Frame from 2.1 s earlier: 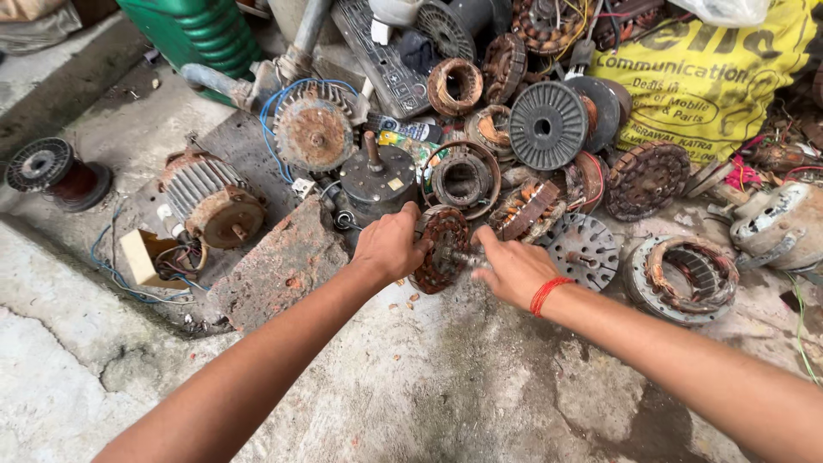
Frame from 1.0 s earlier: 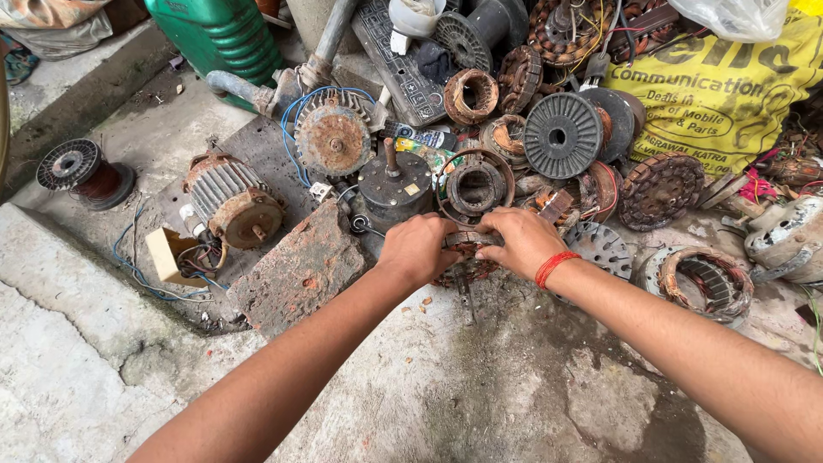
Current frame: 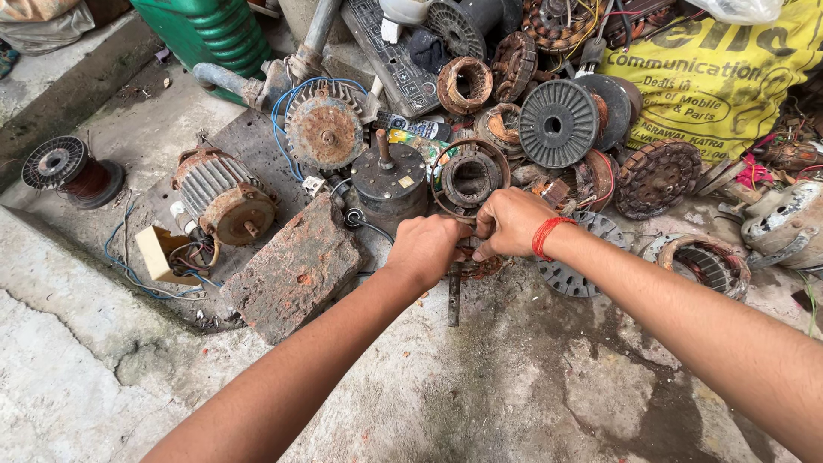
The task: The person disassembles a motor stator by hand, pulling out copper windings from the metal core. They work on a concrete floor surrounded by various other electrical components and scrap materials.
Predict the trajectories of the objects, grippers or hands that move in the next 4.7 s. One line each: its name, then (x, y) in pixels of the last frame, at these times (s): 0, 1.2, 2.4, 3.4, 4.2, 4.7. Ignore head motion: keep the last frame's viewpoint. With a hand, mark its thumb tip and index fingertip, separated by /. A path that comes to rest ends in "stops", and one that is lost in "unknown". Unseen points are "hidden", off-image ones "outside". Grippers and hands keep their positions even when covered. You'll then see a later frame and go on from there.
round copper-wound fan stator with shaft: (471, 250) (469, 250) (453, 247) (451, 253) stops
left hand: (458, 256)/(467, 242) (458, 254)/(463, 235) (440, 240)/(437, 217) (429, 242)/(430, 216) (420, 234)/(443, 195) (491, 262)/(490, 255)
right hand: (479, 257)/(486, 237) (483, 246)/(479, 230) (520, 275)/(514, 264) (520, 255)/(510, 258) (508, 229)/(507, 242) (509, 222)/(508, 229)

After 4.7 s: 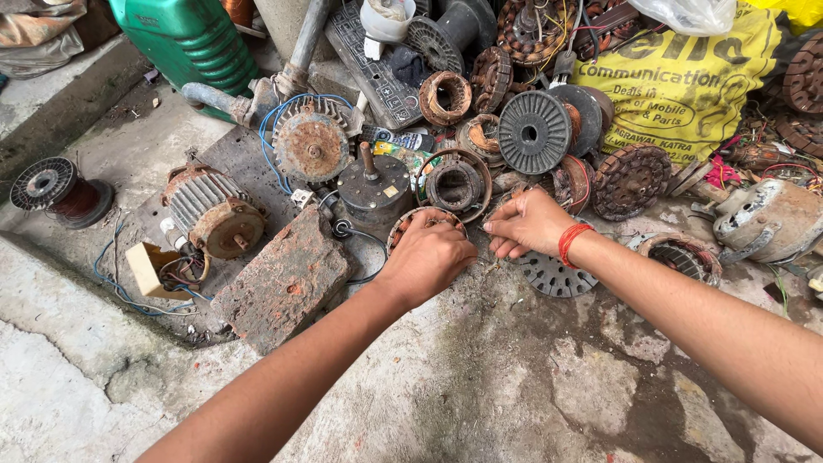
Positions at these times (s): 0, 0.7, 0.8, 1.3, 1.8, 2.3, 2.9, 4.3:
left hand: (473, 264)/(472, 258) (468, 208)/(465, 214) (474, 204)/(475, 210) (465, 230)/(461, 233) (465, 250)/(463, 249) (456, 189)/(461, 191) (446, 216)/(438, 218) (450, 219)/(440, 192)
right hand: (490, 226)/(490, 233) (467, 271)/(471, 276) (458, 271)/(464, 278) (482, 241)/(476, 241) (474, 236)/(470, 235) (459, 217)/(454, 218) (459, 238)/(458, 233) (469, 237)/(471, 234)

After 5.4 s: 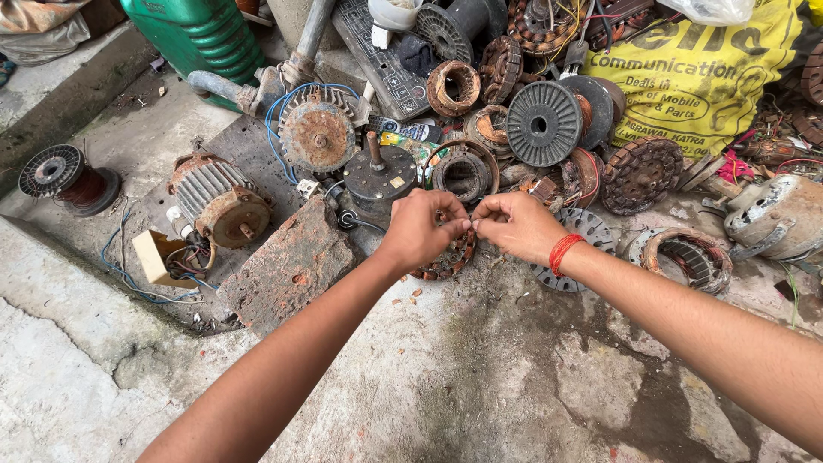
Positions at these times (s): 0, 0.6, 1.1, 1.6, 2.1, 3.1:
round copper-wound fan stator with shaft: (441, 251) (441, 251) (441, 251) (433, 239) (438, 242) (483, 234)
left hand: (465, 227)/(460, 224) (465, 197)/(462, 202) (452, 195)/(453, 198) (417, 209)/(416, 192) (429, 226)/(418, 208) (466, 208)/(437, 214)
right hand: (479, 225)/(474, 229) (477, 215)/(479, 213) (473, 218)/(471, 215) (441, 244)/(465, 263) (463, 260)/(472, 271) (507, 224)/(524, 239)

